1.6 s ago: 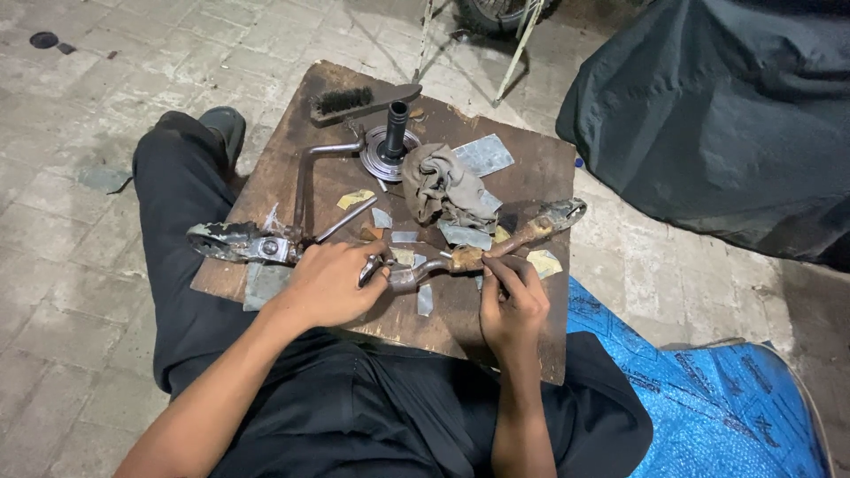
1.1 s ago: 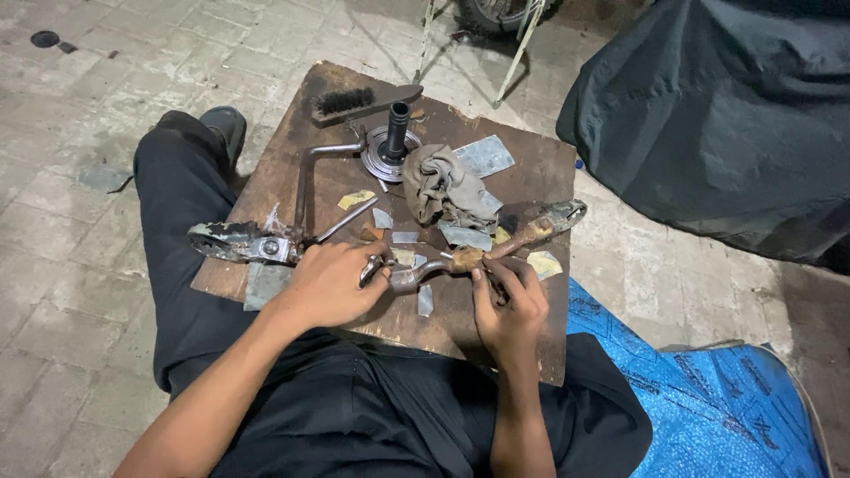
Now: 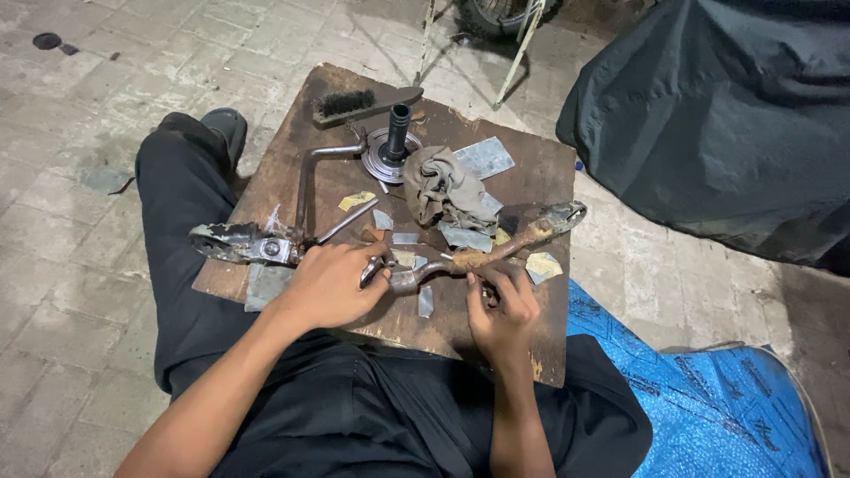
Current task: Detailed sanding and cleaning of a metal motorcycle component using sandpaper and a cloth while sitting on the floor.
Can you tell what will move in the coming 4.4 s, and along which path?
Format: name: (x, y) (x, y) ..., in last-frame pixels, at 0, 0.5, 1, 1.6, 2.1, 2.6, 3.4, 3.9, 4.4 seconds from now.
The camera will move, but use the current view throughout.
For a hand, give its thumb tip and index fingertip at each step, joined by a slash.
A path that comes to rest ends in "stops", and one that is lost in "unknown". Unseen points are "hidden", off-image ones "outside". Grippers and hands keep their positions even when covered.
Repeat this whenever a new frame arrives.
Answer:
small folded piece of sandpaper: (474, 270) (472, 271) (472, 272) (478, 270) (472, 272) (465, 266) (483, 266) (496, 265) (454, 265)
right hand: (471, 272)/(475, 272) (471, 275)/(472, 273) (470, 273)/(472, 271) (479, 270)/(478, 272) (485, 273)/(468, 271) (460, 280)/(463, 268) (487, 270)/(474, 263) (498, 272)/(497, 262) (453, 275)/(454, 267)

